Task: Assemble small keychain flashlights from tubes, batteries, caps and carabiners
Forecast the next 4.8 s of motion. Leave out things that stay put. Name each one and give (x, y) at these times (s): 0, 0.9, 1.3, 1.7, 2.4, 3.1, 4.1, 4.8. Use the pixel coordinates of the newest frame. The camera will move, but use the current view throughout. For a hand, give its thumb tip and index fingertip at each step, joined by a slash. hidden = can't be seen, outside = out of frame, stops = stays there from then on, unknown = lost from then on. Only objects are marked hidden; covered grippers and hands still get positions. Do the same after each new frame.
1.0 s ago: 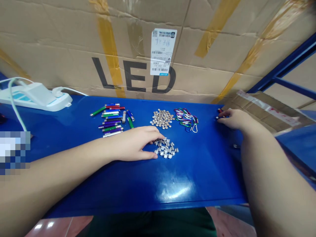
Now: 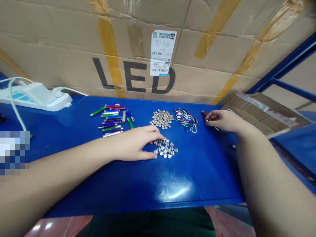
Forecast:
red keychain flashlight: (205, 115) (193, 104) (159, 132) (157, 130) (165, 133) (161, 131) (159, 139) (154, 127)
red carabiner: hidden (196, 118) (171, 125) (169, 123) (172, 124) hidden hidden (191, 117)
left hand: (156, 156)/(166, 141) (159, 151)/(170, 133) (163, 136)/(161, 133) (160, 132)/(159, 131) (160, 137)/(166, 132) (159, 131)/(165, 126) (161, 138)/(161, 138) (154, 128)/(152, 128)
right hand: (207, 123)/(206, 121) (194, 112)/(201, 108) (165, 137)/(168, 128) (166, 132)/(165, 123) (171, 128)/(168, 120) (168, 133)/(172, 130) (168, 135)/(168, 140) (191, 120)/(193, 120)

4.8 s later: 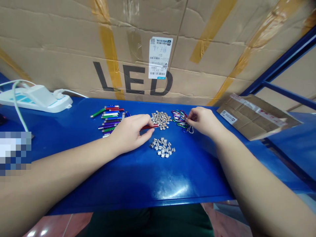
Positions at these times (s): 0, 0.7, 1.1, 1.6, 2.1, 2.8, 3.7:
red keychain flashlight: (151, 126) (155, 130) (157, 131) (157, 132) (153, 133) (152, 134) (152, 136)
left hand: (152, 129)/(150, 129) (158, 132)/(160, 130) (159, 133)/(160, 133) (160, 132)/(160, 133) (163, 138)/(159, 137) (165, 140)/(159, 133) (162, 138)/(157, 142)
right hand: (188, 120)/(190, 121) (161, 133)/(166, 135) (164, 132)/(167, 136) (165, 133)/(166, 137) (165, 135)/(168, 139) (165, 135)/(167, 138) (165, 138)/(166, 142)

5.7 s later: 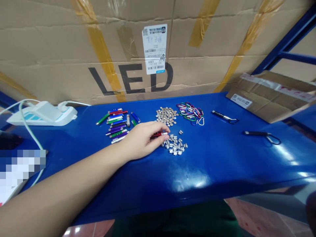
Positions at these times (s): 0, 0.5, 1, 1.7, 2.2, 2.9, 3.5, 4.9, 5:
red keychain flashlight: (159, 134) (160, 134) (160, 134) (159, 128) (163, 120) (177, 120) (178, 116) (180, 117) (180, 113)
left hand: (167, 137)/(169, 134) (168, 137)/(169, 133) (168, 136)/(170, 132) (158, 130)/(163, 127) (159, 127)/(161, 120) (159, 132)/(162, 134) (160, 134)/(167, 131) (160, 132)/(167, 130) (162, 133)/(166, 133)

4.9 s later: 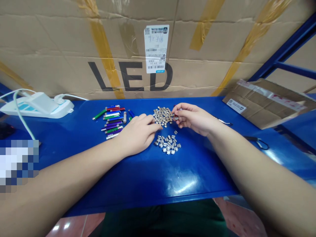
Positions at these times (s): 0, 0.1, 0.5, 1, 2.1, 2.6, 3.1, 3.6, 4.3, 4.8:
silver end cap: hidden hidden hidden hidden hidden hidden hidden (167, 135) (169, 133) (171, 127)
left hand: (155, 130)/(162, 129) (157, 132)/(161, 132) (156, 132)/(161, 133) (154, 129)/(159, 131) (158, 133)/(164, 132) (153, 131)/(161, 133) (154, 137)/(161, 136) (155, 141)/(160, 137) (154, 140)/(160, 138) (148, 138)/(154, 138)
right hand: (175, 114)/(174, 113) (175, 117)/(175, 116) (178, 124)/(173, 129) (178, 126)/(173, 129) (177, 126)/(176, 130) (183, 135)/(182, 137) (176, 132)/(172, 133) (170, 136)/(166, 138) (174, 134)/(168, 134) (176, 130)/(172, 129)

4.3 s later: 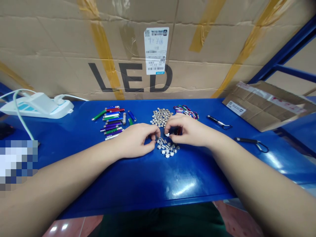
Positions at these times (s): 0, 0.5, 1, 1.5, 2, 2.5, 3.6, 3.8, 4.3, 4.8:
black keychain flashlight with carabiner: (216, 122) (216, 122) (216, 122) (216, 122) (216, 122) (216, 122) (216, 122) (216, 122) (187, 108) (161, 132)
silver end cap: (167, 134) (170, 128) hidden hidden hidden hidden hidden hidden hidden hidden
left hand: (152, 142)/(158, 140) (146, 139)/(153, 140) (148, 138)/(155, 136) (154, 142)/(156, 143) (156, 146)/(157, 142) (155, 146)/(157, 143) (156, 143)/(162, 135) (146, 122)/(150, 122) (156, 133)/(162, 127) (162, 135)/(162, 131)
right hand: (172, 136)/(167, 136) (175, 132)/(171, 130) (173, 131)/(170, 133) (176, 135)/(170, 137) (174, 137)/(162, 138) (173, 141)/(165, 144) (225, 108)/(223, 109) (221, 112)/(220, 113) (189, 115)/(187, 108) (162, 136)/(165, 131)

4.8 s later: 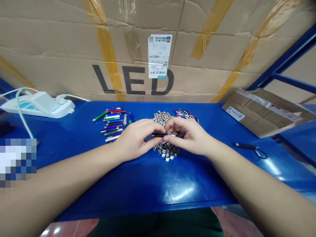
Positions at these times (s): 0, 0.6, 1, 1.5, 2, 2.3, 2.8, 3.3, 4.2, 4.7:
black keychain flashlight with carabiner: (162, 135) (148, 110) (140, 101) (145, 108) (156, 123) (158, 127) (156, 122) (158, 123) (155, 124) (160, 128)
left hand: (162, 138)/(163, 134) (146, 112)/(148, 110) (138, 103)/(138, 104) (142, 111)/(143, 109) (155, 126)/(157, 124) (156, 130)/(159, 126) (154, 126)/(159, 120) (153, 127)/(160, 121) (156, 128)/(156, 123) (165, 132)/(157, 129)
right hand: (163, 140)/(166, 134) (169, 125)/(169, 121) (155, 134)/(149, 128) (157, 129)/(156, 128) (160, 129)/(161, 121) (158, 135)/(163, 125) (166, 124)/(164, 119) (163, 135)/(163, 120) (167, 124)/(164, 119) (164, 123)/(166, 119)

